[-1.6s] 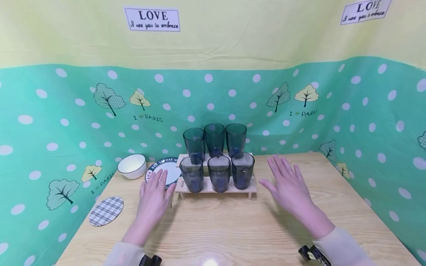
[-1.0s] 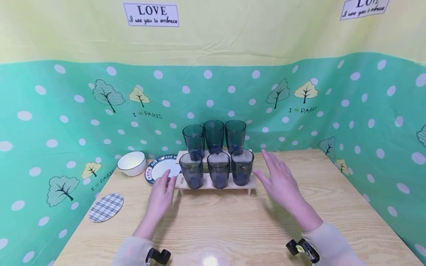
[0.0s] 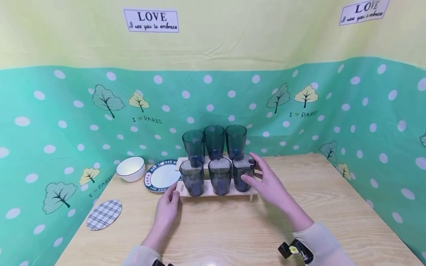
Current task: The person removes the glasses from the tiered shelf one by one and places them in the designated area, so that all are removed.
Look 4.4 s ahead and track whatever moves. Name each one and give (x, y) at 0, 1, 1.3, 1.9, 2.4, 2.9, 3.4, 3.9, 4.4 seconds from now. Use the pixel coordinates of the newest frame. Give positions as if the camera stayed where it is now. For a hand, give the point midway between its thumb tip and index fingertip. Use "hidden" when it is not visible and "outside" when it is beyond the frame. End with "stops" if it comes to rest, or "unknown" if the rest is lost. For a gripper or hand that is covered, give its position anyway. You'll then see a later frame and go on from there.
dark translucent glass: (244, 173) (244, 173) (246, 174) (263, 167) (271, 161) (272, 158) (272, 160) (271, 163) (271, 163)
right hand: (245, 165) (243, 165) (245, 165) (262, 158) (273, 151) (274, 150) (275, 152) (273, 154) (273, 156)

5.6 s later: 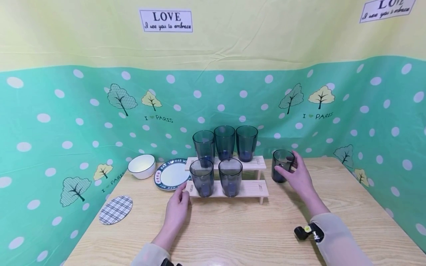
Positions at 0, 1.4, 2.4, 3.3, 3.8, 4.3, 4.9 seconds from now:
dark translucent glass: (230, 177) (230, 177) (230, 178) (230, 178) (232, 178) (247, 174) (284, 177)
right hand: (285, 158) (251, 151) (228, 168) (227, 169) (228, 170) (244, 167) (280, 168)

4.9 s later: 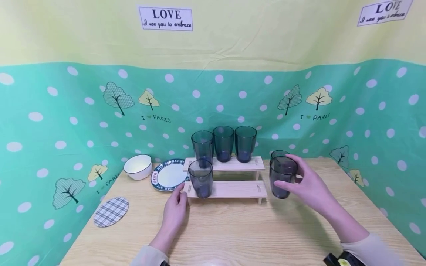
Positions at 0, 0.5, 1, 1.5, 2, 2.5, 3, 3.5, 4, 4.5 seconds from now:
dark translucent glass: (283, 177) (305, 174) (308, 167) stops
right hand: (280, 168) (304, 163) (309, 158) (307, 159) (306, 159) (306, 159) (312, 150) (286, 144) (241, 154) (210, 166)

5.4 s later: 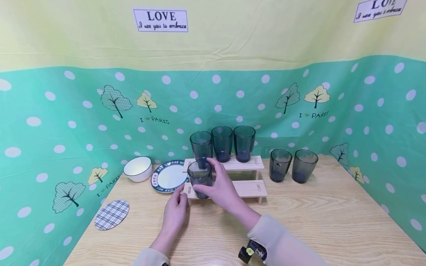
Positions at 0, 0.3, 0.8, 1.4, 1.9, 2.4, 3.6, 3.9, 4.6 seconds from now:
dark translucent glass: (200, 180) (200, 180) (202, 181) (222, 183) (259, 179) (289, 177) (334, 169) (335, 168) (331, 167)
right hand: (198, 172) (197, 173) (199, 173) (219, 175) (256, 170) (288, 168) (341, 160) (341, 159) (336, 159)

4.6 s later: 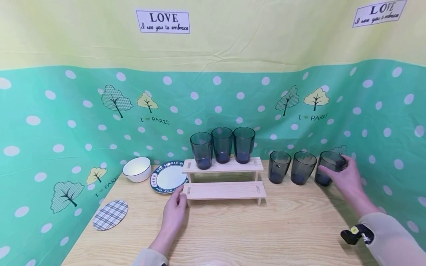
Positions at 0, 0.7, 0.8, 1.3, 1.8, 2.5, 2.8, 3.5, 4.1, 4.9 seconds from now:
right hand: (335, 161) (334, 161) (334, 161) (338, 154) (323, 138) (271, 131) (256, 133) (243, 135) stops

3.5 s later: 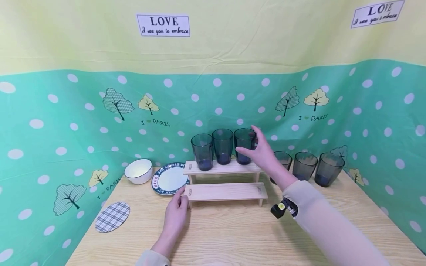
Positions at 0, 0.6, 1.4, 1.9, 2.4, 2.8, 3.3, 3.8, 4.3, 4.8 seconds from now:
dark translucent glass: (245, 146) (245, 147) (248, 148) (256, 152) (269, 158) (277, 163) (282, 169) (285, 179) (285, 185) (286, 188)
right hand: (244, 135) (243, 135) (246, 137) (254, 140) (267, 147) (276, 151) (281, 159) (283, 170) (283, 177) (284, 180)

